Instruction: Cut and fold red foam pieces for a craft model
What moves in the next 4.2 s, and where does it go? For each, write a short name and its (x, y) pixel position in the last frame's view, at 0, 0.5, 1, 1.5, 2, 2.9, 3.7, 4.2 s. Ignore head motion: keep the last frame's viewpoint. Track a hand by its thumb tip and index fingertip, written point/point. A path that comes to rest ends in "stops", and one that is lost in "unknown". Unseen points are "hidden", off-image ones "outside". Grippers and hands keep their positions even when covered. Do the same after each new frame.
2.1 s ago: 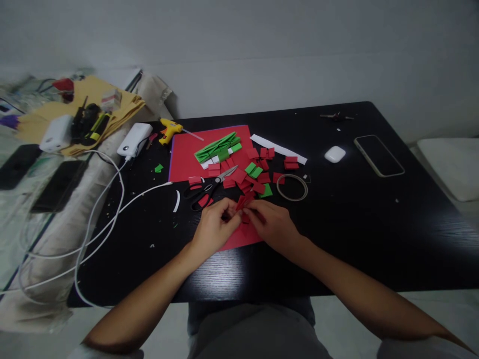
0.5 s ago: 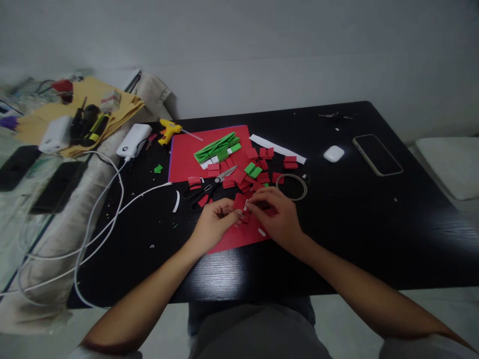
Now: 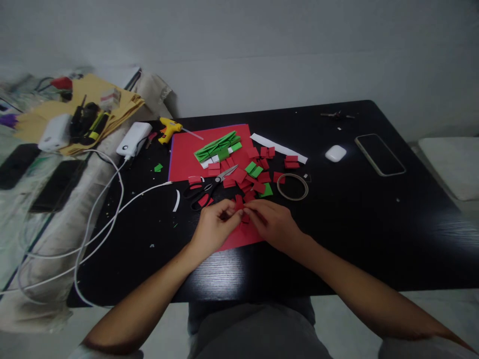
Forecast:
left hand: (243, 212)/(239, 217) (244, 211)/(239, 217) (244, 212)/(239, 219) (243, 212)/(239, 216) (242, 213)/(237, 218) (240, 209)/(242, 208) (233, 210)/(244, 198) (239, 204)/(236, 207)
right hand: (248, 210)/(240, 209) (247, 209)/(242, 210) (249, 209)/(242, 212) (249, 208)/(243, 210) (248, 211)/(243, 213) (258, 193)/(250, 195) (250, 207)/(260, 202) (247, 212)/(258, 202)

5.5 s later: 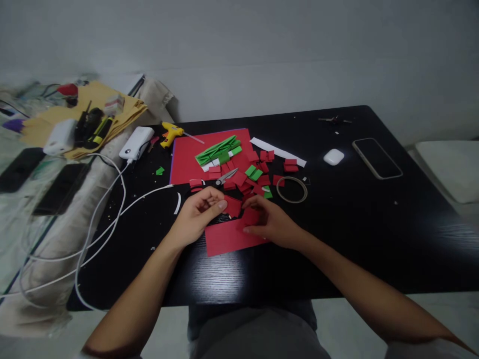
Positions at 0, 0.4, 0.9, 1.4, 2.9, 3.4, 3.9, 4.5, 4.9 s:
small red paper strip: (232, 206) (237, 214) (239, 214) (239, 215) (235, 218) (236, 218) stops
folded red paper piece: (251, 215) (254, 205) stops
left hand: (228, 202)/(225, 204) (235, 210)/(232, 212) (236, 211)/(234, 217) (238, 212)/(236, 215) (234, 211)/(233, 217) (234, 210)/(234, 215) (233, 211)/(234, 215) (235, 208)/(234, 217) (236, 210)/(235, 219)
right hand: (244, 230)/(243, 209) (247, 217)/(253, 205) (248, 216)/(247, 203) (248, 218)/(242, 203) (245, 227)/(244, 214) (248, 219)/(246, 207) (249, 213)/(249, 209) stops

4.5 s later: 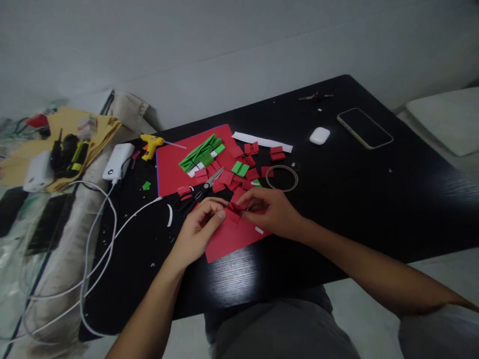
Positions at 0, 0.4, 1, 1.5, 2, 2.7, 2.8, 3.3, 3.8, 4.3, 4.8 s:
folded red paper piece: (237, 204) (236, 207) (236, 206) (235, 206) (237, 205) (244, 199) (243, 203) (250, 200) (253, 201) (249, 206) (243, 211)
left hand: (224, 210)/(225, 220) (225, 212)/(227, 221) (225, 210)/(225, 218) (225, 210)/(225, 217) (226, 211)/(226, 218) (220, 206)/(219, 209) (218, 206)/(218, 209) (223, 211)/(222, 217) (227, 213)/(227, 219) (225, 213)/(225, 219) (224, 214)/(223, 221)
right hand: (241, 214)/(237, 207) (243, 214)/(236, 210) (243, 216)/(235, 212) (243, 217)/(233, 212) (243, 212)/(235, 210) (245, 209)/(232, 189) (245, 210)/(232, 195) (239, 207)/(240, 198) (239, 209)/(249, 200) (241, 214)/(240, 204) (242, 216)/(246, 216)

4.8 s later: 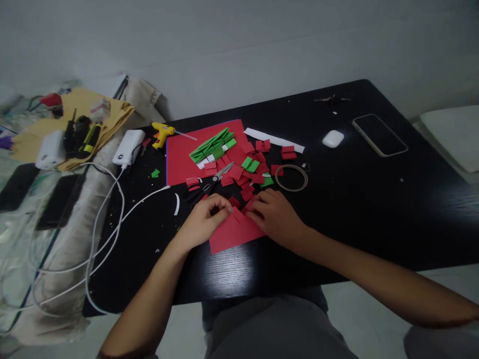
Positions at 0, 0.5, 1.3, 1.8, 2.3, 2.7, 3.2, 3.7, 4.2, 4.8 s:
small red paper strip: (237, 214) (244, 214) (247, 214) stops
left hand: (231, 208)/(230, 214) (238, 207)/(238, 213) stops
right hand: (248, 212)/(252, 212) (264, 221)/(252, 217) (266, 223)/(254, 223) (265, 223)/(255, 224) (266, 223)/(255, 224) (266, 222)/(256, 223) (266, 222)/(256, 222) (268, 224)/(255, 222) (269, 221)/(253, 220) (269, 221)/(253, 222)

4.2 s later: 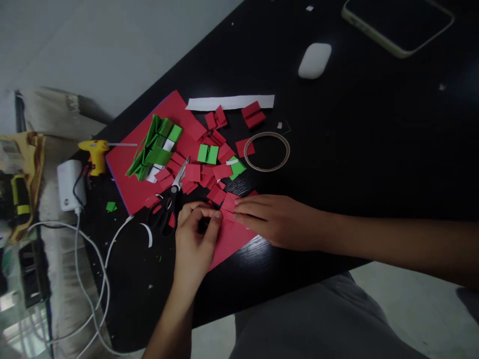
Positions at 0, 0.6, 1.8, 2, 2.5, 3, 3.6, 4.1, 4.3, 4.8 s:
small red paper strip: (228, 216) (228, 216) (228, 214) (228, 214) (225, 214) (226, 207) (226, 216) (202, 206) (203, 206) (212, 206)
folded red paper piece: (231, 203) (230, 203) (230, 203) (230, 203) (230, 202) (230, 201) (229, 212) (205, 201) (206, 204) (213, 202)
left hand: (218, 212)/(219, 216) (218, 212)/(219, 216) (221, 210)/(219, 215) (220, 210)/(218, 213) (217, 214)/(219, 215) (219, 214)/(228, 204) (232, 219)/(224, 209) (198, 214)/(201, 207) (200, 212)/(205, 207) (206, 214)/(212, 214)
right hand: (254, 220)/(235, 225) (254, 219)/(236, 226) (253, 221)/(231, 220) (254, 220)/(230, 219) (251, 220)/(231, 212) (250, 218)/(230, 214) (242, 217)/(225, 212) (208, 209)/(213, 205) (206, 216)/(214, 208) (212, 217)/(226, 216)

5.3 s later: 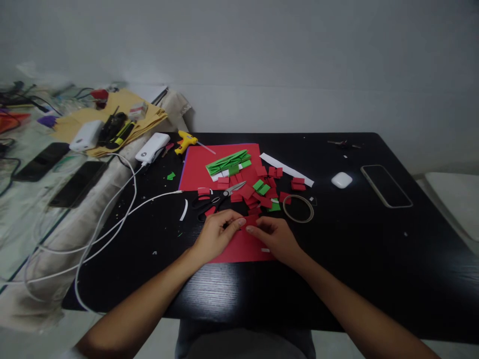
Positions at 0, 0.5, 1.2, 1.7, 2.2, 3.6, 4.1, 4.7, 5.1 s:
small red paper strip: (250, 220) (248, 219) (247, 220) (247, 223) (242, 227) hidden hidden hidden hidden
folded red paper piece: (252, 218) (251, 218) (249, 220) (249, 223) (245, 226) (248, 222) (249, 217) (250, 221) (250, 222)
left hand: (245, 219)/(245, 224) (249, 224)/(243, 228) (248, 223)/(240, 227) (246, 226)/(245, 224) (241, 228)/(245, 220) (244, 231)/(245, 212) (242, 225)/(240, 208) (248, 232)/(247, 211) (249, 235)/(250, 212)
right hand: (246, 227)/(251, 234) (245, 225)/(251, 232) (250, 221)/(252, 227) (249, 230)/(251, 224) (251, 237)/(251, 216) (246, 236)/(250, 213) (255, 226)/(256, 207) (249, 235)/(251, 211) (253, 226)/(254, 214)

